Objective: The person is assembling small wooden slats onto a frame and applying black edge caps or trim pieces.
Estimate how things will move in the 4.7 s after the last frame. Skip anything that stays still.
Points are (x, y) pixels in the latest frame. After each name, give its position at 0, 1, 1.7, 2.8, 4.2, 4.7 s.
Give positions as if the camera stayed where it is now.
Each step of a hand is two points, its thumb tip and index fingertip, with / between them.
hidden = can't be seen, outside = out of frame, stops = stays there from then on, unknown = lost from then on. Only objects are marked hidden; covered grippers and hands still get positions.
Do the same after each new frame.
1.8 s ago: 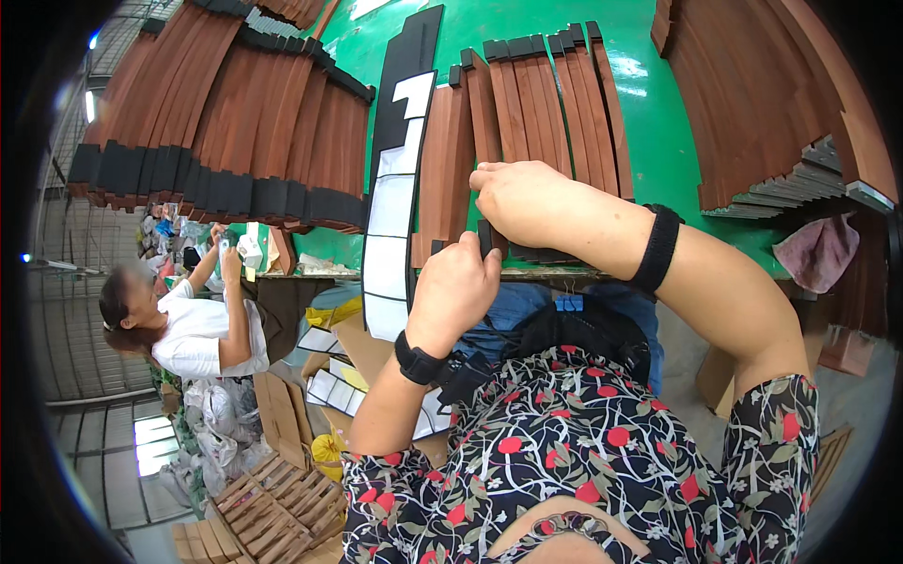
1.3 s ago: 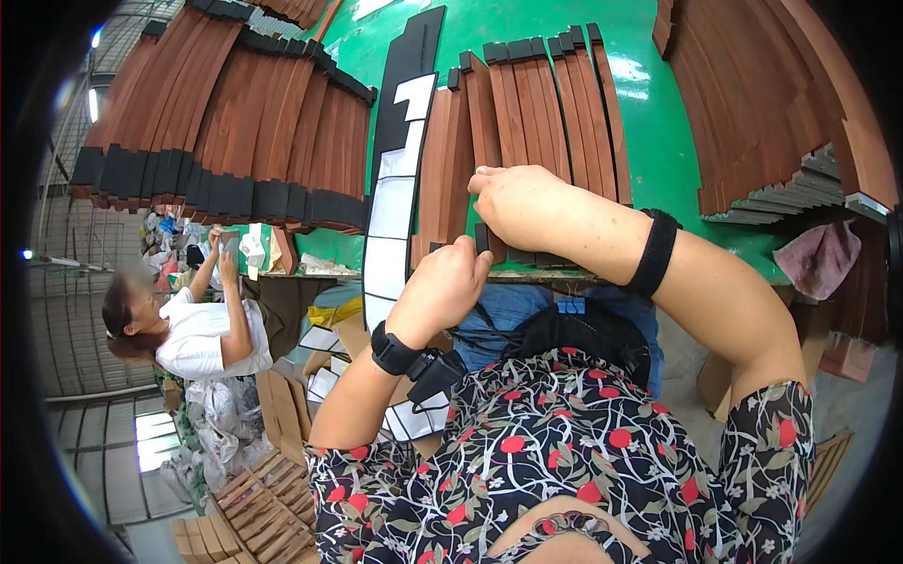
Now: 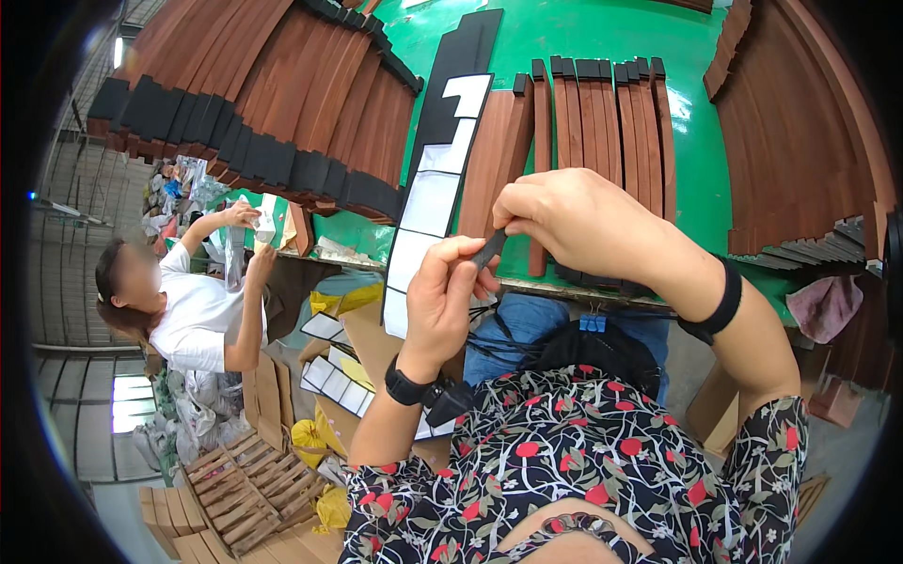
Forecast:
curved wooden slat: (542, 158) (542, 158) (561, 152) (558, 192) hidden (558, 193)
small black adhesive pad: (488, 250) (545, 305) (576, 289) (591, 316) stops
left hand: (468, 265)/(475, 242) (534, 328)/(529, 313) (550, 244)/(572, 200) (573, 298)/(582, 279) unknown
right hand: (522, 234)/(515, 223) (545, 316)/(556, 290) (571, 302)/(576, 277) (586, 335)/(594, 321) (587, 327)/(595, 316) (586, 326)/(594, 315)

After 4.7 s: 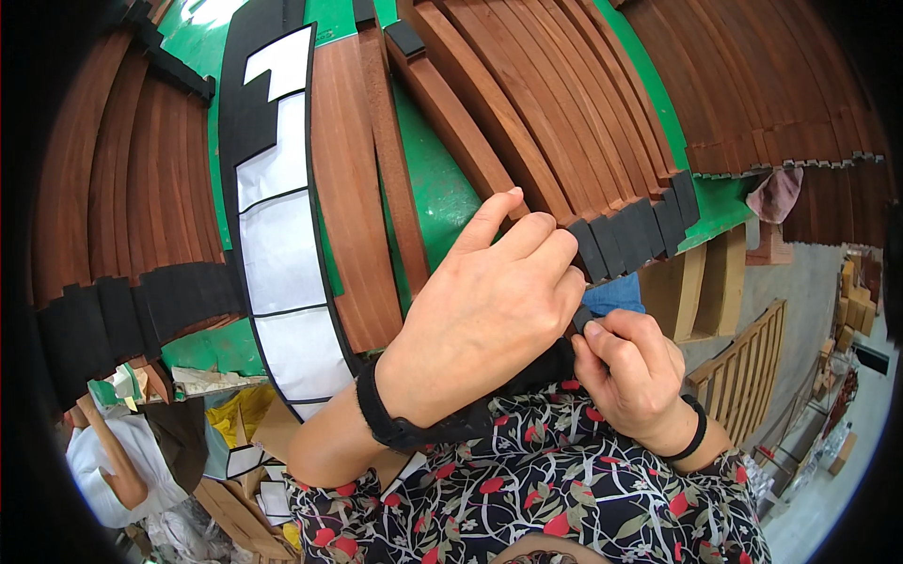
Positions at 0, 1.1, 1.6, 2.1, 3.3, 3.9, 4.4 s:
curved wooden slat: (488, 172) (492, 175) (495, 169) (495, 168) (469, 166) (490, 140) (463, 117)
curved wooden slat: (391, 169) (391, 169) (391, 169) (391, 169) (391, 169) (391, 169) (448, 130)
small black adhesive pad: (583, 320) (584, 310) (581, 305) (584, 311) (563, 315) (571, 252) hidden
left hand: (550, 313)/(555, 285) (547, 298)/(559, 274) (550, 293)/(557, 266) (549, 298)/(558, 268) (523, 297)/(541, 265) (377, 324)/(348, 293) (543, 310)/(528, 256)
right hand: (577, 339)/(592, 328) (576, 348)/(593, 314) (577, 334)/(606, 341) (582, 335)/(608, 306) (572, 341)/(599, 299) (572, 282)/(578, 243) (584, 291)/(584, 248)

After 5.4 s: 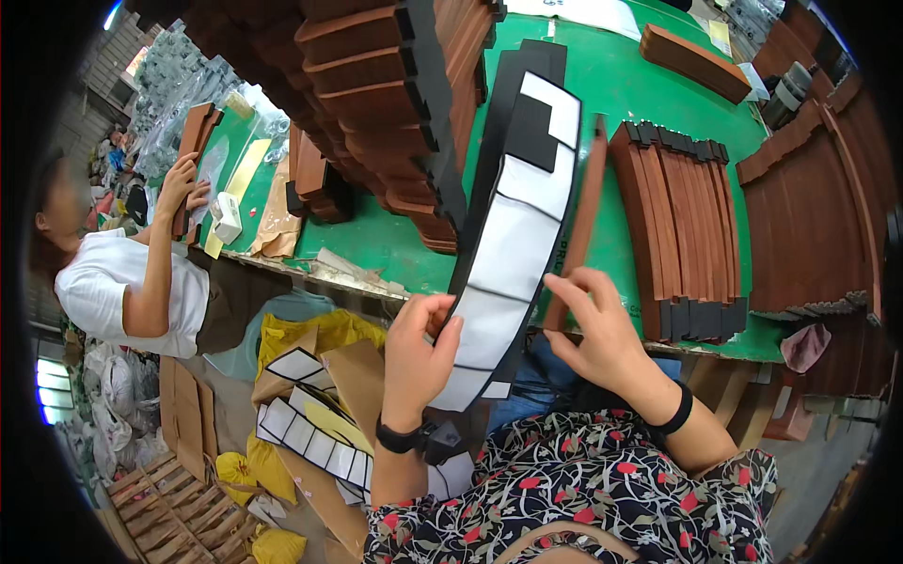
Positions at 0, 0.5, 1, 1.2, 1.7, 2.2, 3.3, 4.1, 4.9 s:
curved wooden slat: (584, 219) (642, 233) (642, 233) (642, 233) (642, 233) (642, 233) (642, 233) (642, 233) (609, 237)
white backing sheet with black pads: (515, 240) (556, 344) (557, 365) (538, 367) (566, 358) (572, 334) (556, 276) (520, 234) (524, 228)
small black adhesive pad: hidden hidden hidden hidden (590, 368) (593, 356) (623, 324) (656, 334) (620, 335)
left hand: (455, 320)/(448, 300) (477, 454)/(481, 447) (494, 498)/(516, 378) (537, 357)/(527, 301) (580, 361)/(577, 319) (586, 342)/(582, 300) (554, 265)/(524, 195) (552, 185)/(582, 157) (595, 331)/(616, 303)
right hand: (554, 332)/(554, 284) (603, 326)/(621, 282) (605, 371)/(617, 327) (588, 386)/(594, 359) (583, 384)/(612, 365) (586, 362)/(606, 333) (635, 344)/(634, 322) (655, 359)/(669, 328) (613, 364)/(626, 349)

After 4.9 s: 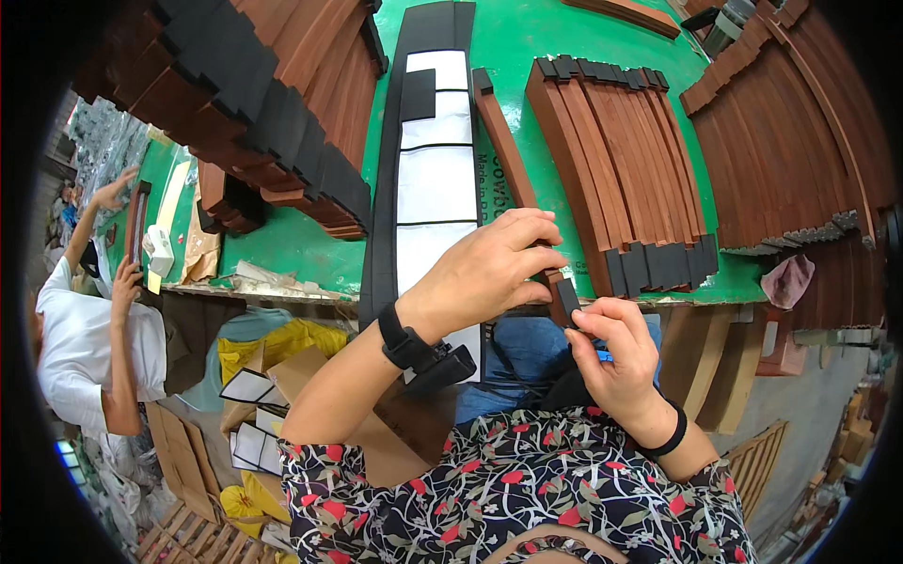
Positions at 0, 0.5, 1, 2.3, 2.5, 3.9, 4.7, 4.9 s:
curved wooden slat: (518, 183) (517, 181) (517, 178) (525, 184) (524, 185) (547, 181) (568, 192) (556, 199)
small black adhesive pad: (569, 299) (567, 297) (566, 296) (565, 303) (565, 302) (552, 302) (551, 288) (538, 277)
right hand: (568, 333)/(578, 314) (567, 333)/(577, 314) (565, 329)/(575, 313) (563, 335)/(578, 302) (563, 333)/(577, 308) (553, 339)/(566, 313) (553, 338)/(568, 306) (673, 268)/(686, 238)

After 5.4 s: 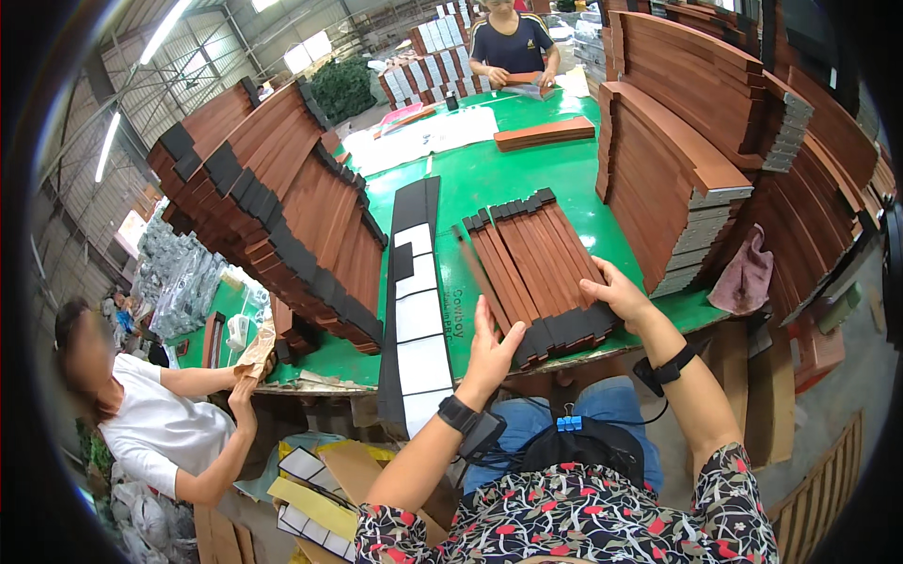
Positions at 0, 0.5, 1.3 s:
bunch of black-tipped wooden slats: (540, 271) (523, 273) (522, 269)
left hand: (521, 325)/(478, 294) (489, 319)/(479, 300) (529, 361)/(520, 314)
right hand: (578, 281)/(585, 259) (550, 308)/(576, 275) (553, 362)/(544, 309)

